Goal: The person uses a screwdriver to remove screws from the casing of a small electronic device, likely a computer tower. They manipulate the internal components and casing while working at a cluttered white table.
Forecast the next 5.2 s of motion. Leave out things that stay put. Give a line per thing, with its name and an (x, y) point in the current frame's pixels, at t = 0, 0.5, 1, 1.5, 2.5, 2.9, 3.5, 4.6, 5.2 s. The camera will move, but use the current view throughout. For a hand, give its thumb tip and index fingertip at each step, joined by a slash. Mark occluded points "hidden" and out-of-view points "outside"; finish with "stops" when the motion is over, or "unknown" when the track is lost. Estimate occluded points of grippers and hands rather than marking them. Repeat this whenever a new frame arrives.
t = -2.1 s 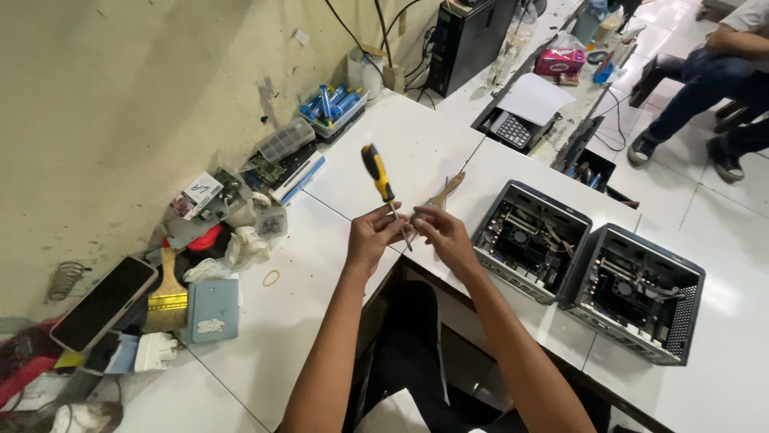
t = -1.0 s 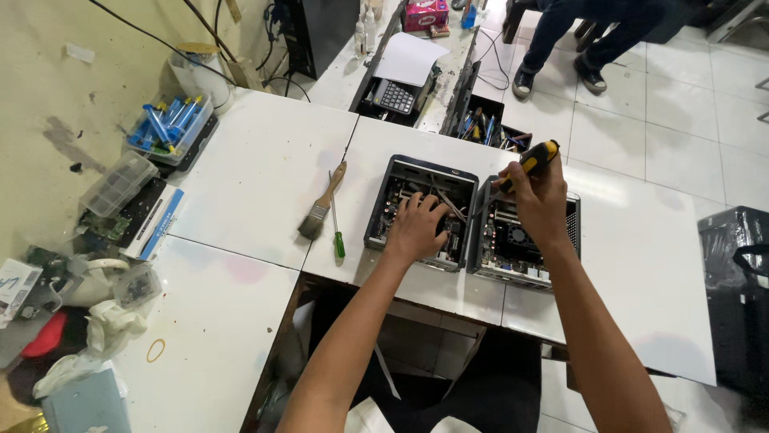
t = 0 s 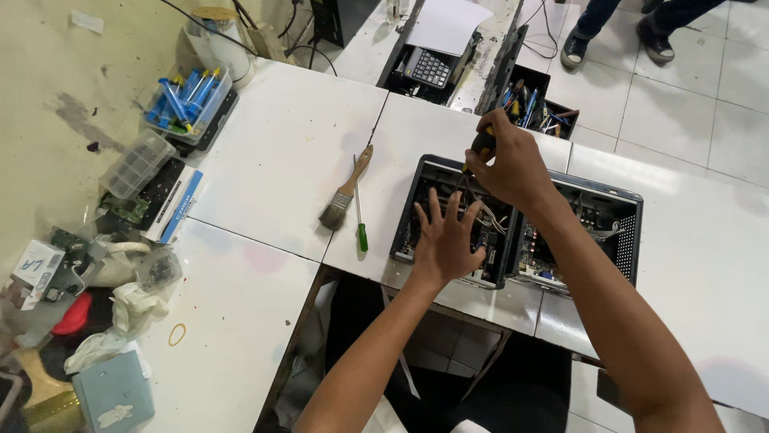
yellow and black screwdriver: (478, 152) (472, 154) (459, 152) (457, 149) (435, 151) (443, 149) (429, 150) (429, 148) (428, 142)
right hand: (468, 156)/(481, 130) (466, 161)/(471, 142) (457, 158)/(458, 141) (455, 155)/(456, 137) (429, 150)/(438, 148) (447, 133)/(438, 110) (433, 150)/(430, 135) (432, 145)/(429, 142) (410, 146)/(423, 133)

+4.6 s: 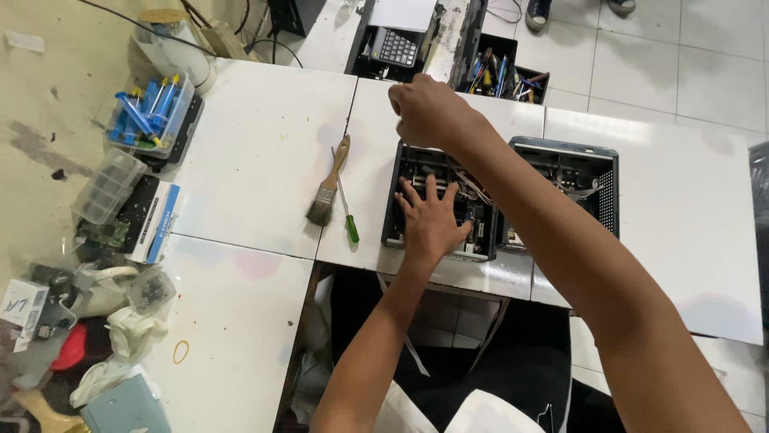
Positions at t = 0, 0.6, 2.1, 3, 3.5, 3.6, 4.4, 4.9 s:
yellow and black screwdriver: (406, 127) (405, 122) (408, 125) (405, 112) (408, 119) (411, 124) (415, 133) (422, 128)
right hand: (408, 124)/(405, 122) (387, 128)/(398, 113) (391, 103)/(400, 98) (392, 124)/(393, 101) (395, 93)/(410, 94) (397, 94)/(420, 88) (412, 122)/(437, 128) (424, 136)/(420, 129)

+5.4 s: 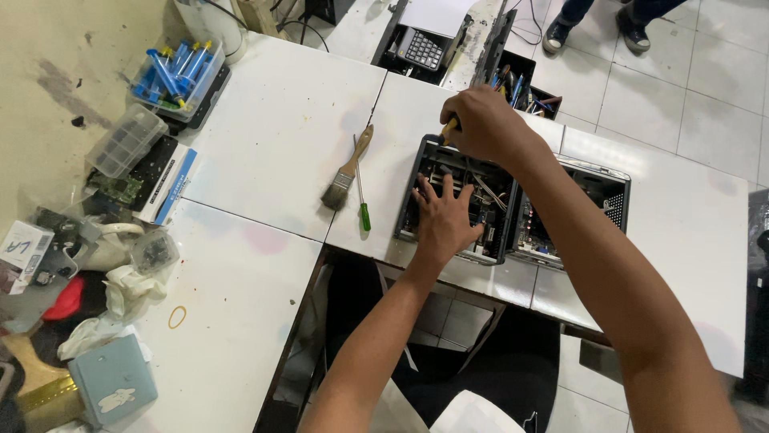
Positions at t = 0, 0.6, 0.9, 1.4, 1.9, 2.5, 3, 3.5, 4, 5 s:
right hand: (447, 139)/(449, 128) (446, 132)/(444, 120) (435, 124)/(436, 92) (431, 122)/(445, 111) (456, 143)/(449, 130) (444, 134)/(447, 122) (457, 132)/(459, 117) (434, 134)/(446, 148) (435, 160)/(440, 165) (433, 155)/(436, 160)

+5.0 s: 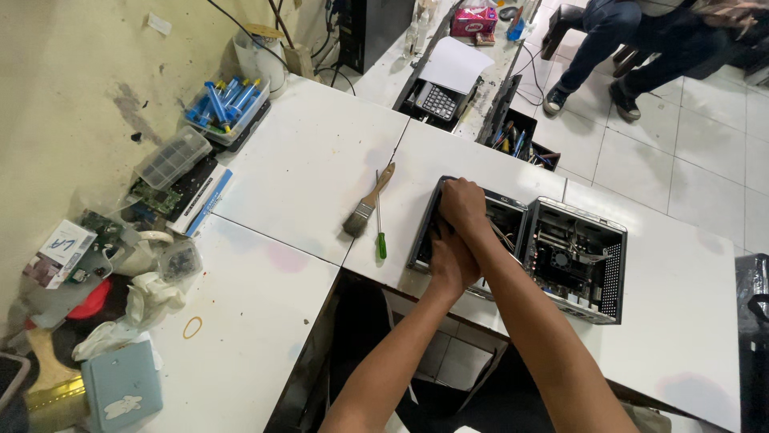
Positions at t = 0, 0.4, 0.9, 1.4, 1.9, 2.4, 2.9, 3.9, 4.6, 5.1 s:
yellow and black screwdriver: hidden hidden hidden (455, 203) (484, 195) (523, 184) (537, 206) (563, 194) (551, 183) (545, 180)
left hand: (489, 262)/(469, 220) (482, 260)/(464, 237) (492, 254)/(473, 228) (489, 254)/(472, 225) (488, 253)/(466, 222) (490, 250)/(473, 226) (487, 253)/(496, 229) (495, 261)/(502, 221) (492, 261)/(494, 232) (498, 265)/(494, 234)
right hand: (448, 194)/(451, 199) (446, 199)/(449, 197) (446, 203)/(448, 200) (424, 181)/(425, 180) (409, 179)/(407, 172) (526, 126)/(523, 126) (529, 211)/(529, 182) (547, 195)/(563, 186) (537, 185)/(554, 172) (530, 179)/(552, 172)

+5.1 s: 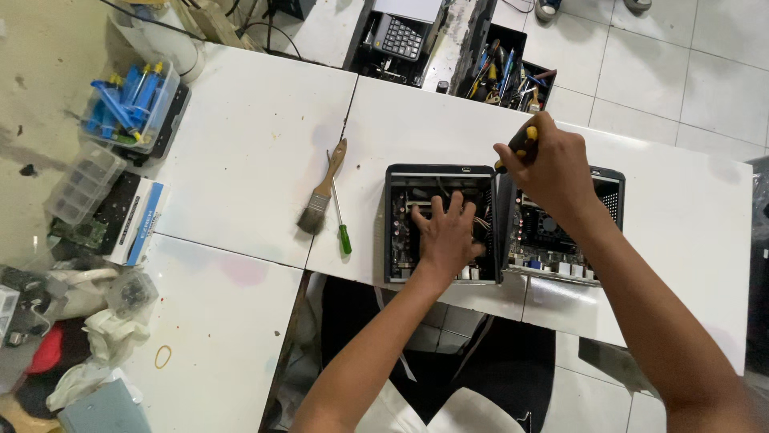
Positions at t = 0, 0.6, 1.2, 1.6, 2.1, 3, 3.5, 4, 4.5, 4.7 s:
yellow and black screwdriver: (517, 146) (495, 155) (497, 175) (494, 185) (498, 179) (498, 171) (492, 176) (497, 183) stops
left hand: (477, 242)/(469, 208) (472, 244)/(460, 215) (470, 247)/(463, 215) stops
right hand: (499, 147)/(525, 135) (490, 162)/(501, 146) (496, 161)/(501, 159) (503, 192)/(472, 177) (497, 154)/(520, 144) (495, 162)/(502, 153) (491, 167)/(485, 147) (493, 178)/(509, 168) (497, 194)/(488, 157) (499, 182)/(504, 169)

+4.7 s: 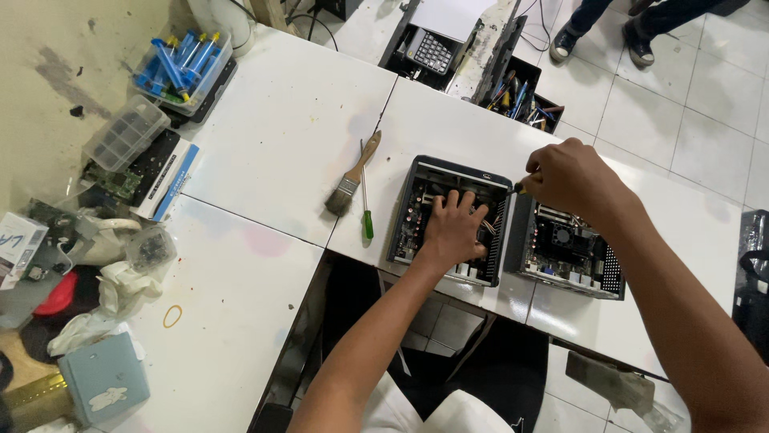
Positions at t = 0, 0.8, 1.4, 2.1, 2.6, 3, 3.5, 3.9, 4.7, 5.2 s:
right hand: (528, 184)/(532, 174) (531, 189)/(534, 174) (526, 181)/(532, 173) (524, 186)/(527, 174) (525, 188)/(527, 177) (523, 185)/(526, 177) (521, 181)/(528, 164) (527, 187)/(528, 173) (525, 173)/(523, 155) (527, 185)/(530, 173)

